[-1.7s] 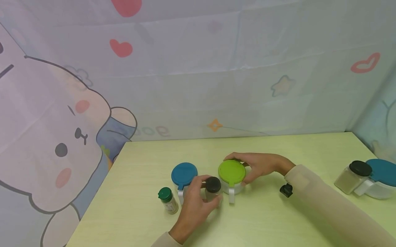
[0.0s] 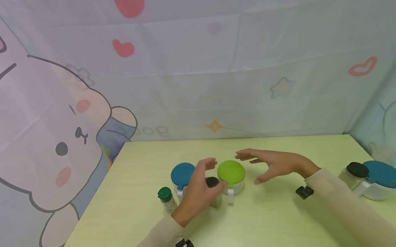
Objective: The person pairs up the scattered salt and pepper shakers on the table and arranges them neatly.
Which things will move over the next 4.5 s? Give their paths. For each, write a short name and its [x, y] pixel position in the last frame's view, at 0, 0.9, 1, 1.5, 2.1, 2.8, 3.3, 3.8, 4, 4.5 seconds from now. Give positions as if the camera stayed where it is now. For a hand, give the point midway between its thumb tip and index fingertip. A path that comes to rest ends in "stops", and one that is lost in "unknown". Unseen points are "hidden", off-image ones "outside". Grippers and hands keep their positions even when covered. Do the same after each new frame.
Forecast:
left hand: [218, 167] [228, 163] [229, 163] [238, 162] [247, 164] [262, 171] [275, 175] [283, 179] [284, 179] [288, 181]
right hand: [241, 164] [263, 164] [266, 164] [279, 164] [292, 165] [307, 166] [316, 165] [325, 165] [327, 165] [332, 165]

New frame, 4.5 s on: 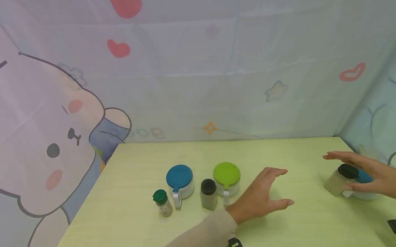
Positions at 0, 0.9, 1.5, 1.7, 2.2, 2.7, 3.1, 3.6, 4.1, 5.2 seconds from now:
left hand: [283, 182] [290, 185] [295, 187] [296, 187] [303, 183] [306, 182] [310, 181] [314, 180] [320, 180] [327, 174]
right hand: [324, 166] [337, 166] [342, 167] [344, 168] [349, 170] [353, 170] stops

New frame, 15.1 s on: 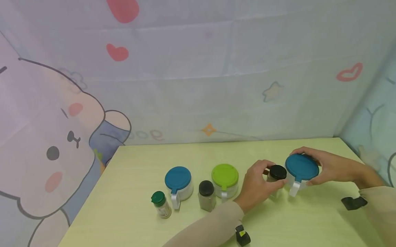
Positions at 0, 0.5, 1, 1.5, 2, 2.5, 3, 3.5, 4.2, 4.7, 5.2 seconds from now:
square glass shaker with black cap: [276, 180] [271, 183] [268, 187] [264, 191] [262, 193] [260, 196] [260, 198] [260, 199] [260, 197] [260, 197] hidden
white seasoning jar with blue lid: [301, 172] [294, 174] [288, 176] [284, 177] [280, 178] [278, 178] [276, 178] [275, 178] [275, 177] [275, 177] hidden
left hand: [275, 170] [271, 173] [268, 178] [265, 181] [263, 184] [260, 187] [260, 189] [261, 190] [261, 187] [259, 187] unknown
right hand: [290, 165] [284, 167] [279, 169] [274, 170] [271, 171] [269, 173] stops

